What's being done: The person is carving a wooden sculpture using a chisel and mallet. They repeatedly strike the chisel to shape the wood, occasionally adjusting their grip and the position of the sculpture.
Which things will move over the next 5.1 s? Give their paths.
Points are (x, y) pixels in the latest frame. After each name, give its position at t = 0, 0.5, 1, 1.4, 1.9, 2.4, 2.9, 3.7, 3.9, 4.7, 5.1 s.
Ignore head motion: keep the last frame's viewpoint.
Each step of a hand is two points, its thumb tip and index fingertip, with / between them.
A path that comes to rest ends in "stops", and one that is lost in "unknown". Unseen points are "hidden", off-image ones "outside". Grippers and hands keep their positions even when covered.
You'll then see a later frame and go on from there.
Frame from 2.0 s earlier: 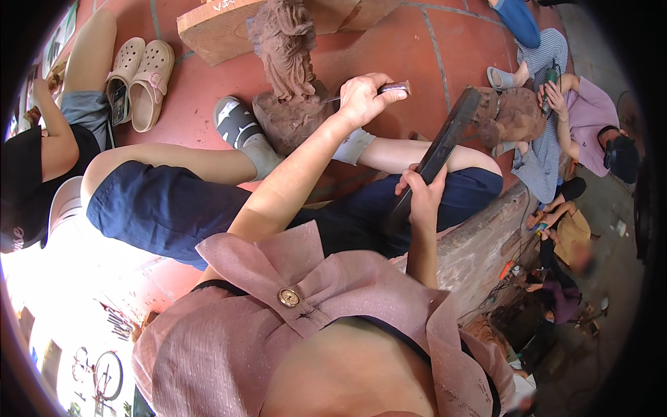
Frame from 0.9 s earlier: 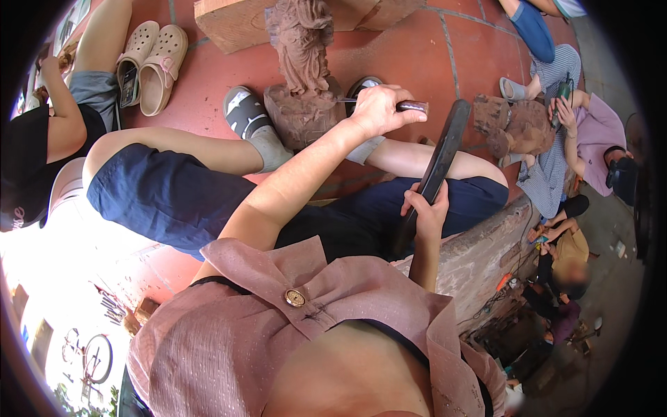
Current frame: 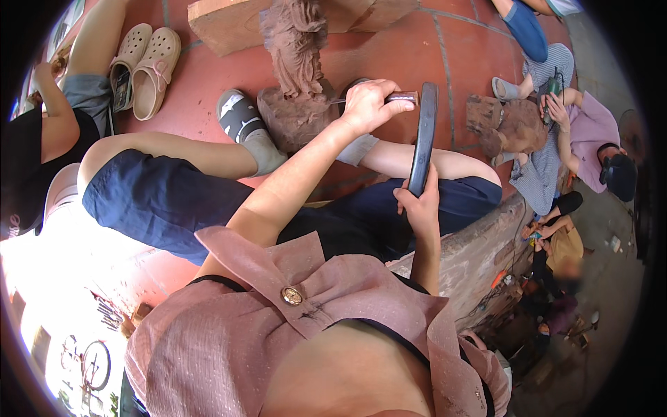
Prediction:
long black wooden mallet: (421, 158) (439, 164) (441, 167) (451, 163) (432, 160) (418, 155) (452, 174) (437, 164) (421, 160) (435, 173) (412, 164)
left hand: (413, 109)/(397, 97) (408, 111)/(394, 99) (414, 114)/(401, 101) (414, 101)/(396, 93) (410, 101)/(392, 93) (407, 104)/(391, 94) (413, 110)/(401, 98) (408, 102)/(391, 92) (408, 103)/(391, 93) (406, 106)/(391, 93) (400, 101)/(400, 85)
right hand: (401, 188)/(423, 158) (408, 181)/(430, 159) (412, 185)/(434, 162) (417, 176)/(440, 152) (411, 180)/(435, 150) (403, 182)/(427, 149) (425, 186)/(448, 162) (408, 182)/(428, 165) (399, 188)/(415, 171) (398, 180)/(415, 167) (390, 188)/(403, 166)

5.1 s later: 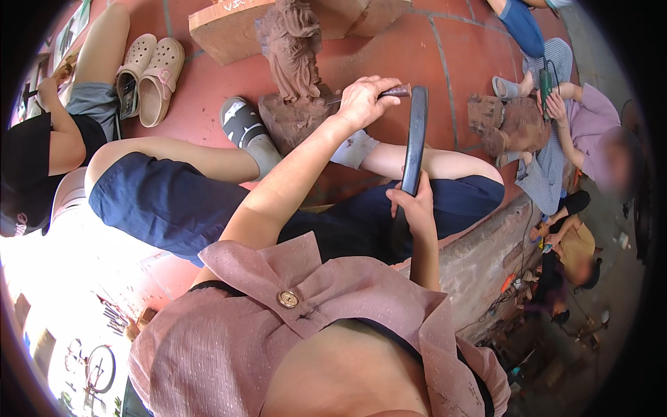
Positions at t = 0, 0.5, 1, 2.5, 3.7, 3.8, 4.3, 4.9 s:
wood-handled chisel: (373, 95) (387, 108) (375, 95) (375, 105) (376, 110) (377, 110) (376, 117) (377, 117)
long black wooden mallet: (413, 165) (422, 182) (479, 176) (433, 172) (465, 192) (454, 187) (439, 183) (425, 183)
left hand: (398, 102)/(398, 87) (422, 125)/(414, 107) (408, 95)/(392, 88) (405, 116)/(393, 103) (405, 117)/(394, 112) (404, 117)/(394, 112) (401, 128)/(396, 122) (402, 133)/(398, 129)
right hand: (391, 189)/(404, 167) (398, 198)/(409, 178) (431, 181)/(456, 163) (398, 191)/(415, 179) (409, 211)/(428, 202) (406, 210)/(423, 201) (399, 205)/(415, 196) (397, 202)/(410, 191)

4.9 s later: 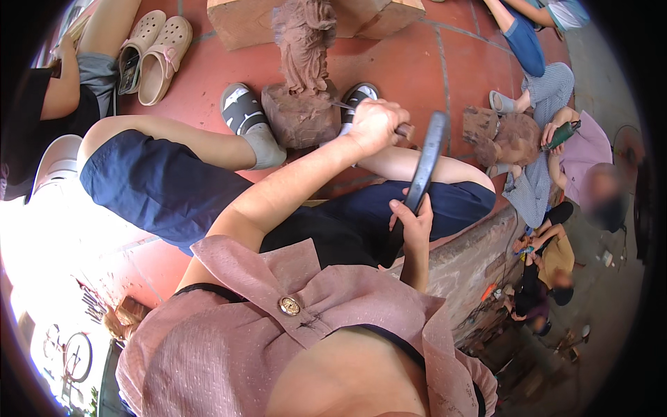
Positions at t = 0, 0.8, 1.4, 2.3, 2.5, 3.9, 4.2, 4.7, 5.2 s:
wood-handled chisel: (377, 117) (378, 110) (377, 106) (377, 106) (376, 103) (375, 112) (372, 113) (362, 115) (359, 118)
long black wooden mallet: (420, 185) (447, 183) (417, 177) (465, 183) (414, 169) (439, 181) (436, 181) (396, 174) (417, 180)
left hand: (401, 135)/(398, 130) (401, 120)/(399, 114) (402, 111)/(396, 109) (401, 111)/(397, 108) (400, 109)/(397, 106) (396, 120)/(391, 118) (393, 123)/(387, 119) (381, 128)/(375, 125) (384, 130)/(379, 127)
right hand: (392, 201)/(404, 192) (415, 194)/(427, 183) (394, 197)/(407, 188) (424, 196)/(440, 181) (393, 192)/(409, 180) (396, 197)/(412, 188) (392, 201)/(412, 190) (374, 201)/(400, 183) (385, 199)/(402, 188)

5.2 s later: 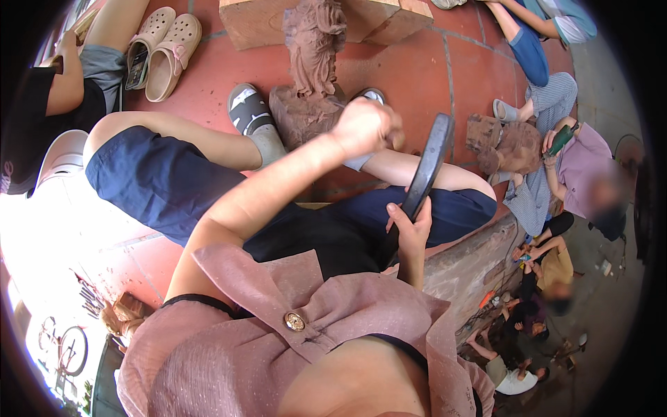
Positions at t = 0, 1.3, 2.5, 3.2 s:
wood-handled chisel: (367, 122) (378, 131) (374, 127) (382, 126)
long black wooden mallet: (421, 186) (459, 126) (438, 150) (469, 141)
left hand: (391, 135)/(386, 132) (397, 144)/(404, 141) (393, 137)/(404, 132) (396, 140)/(404, 139)
right hand: (390, 203)/(407, 193) (457, 129)/(464, 119) (440, 135)/(444, 128) (438, 134)/(445, 128)

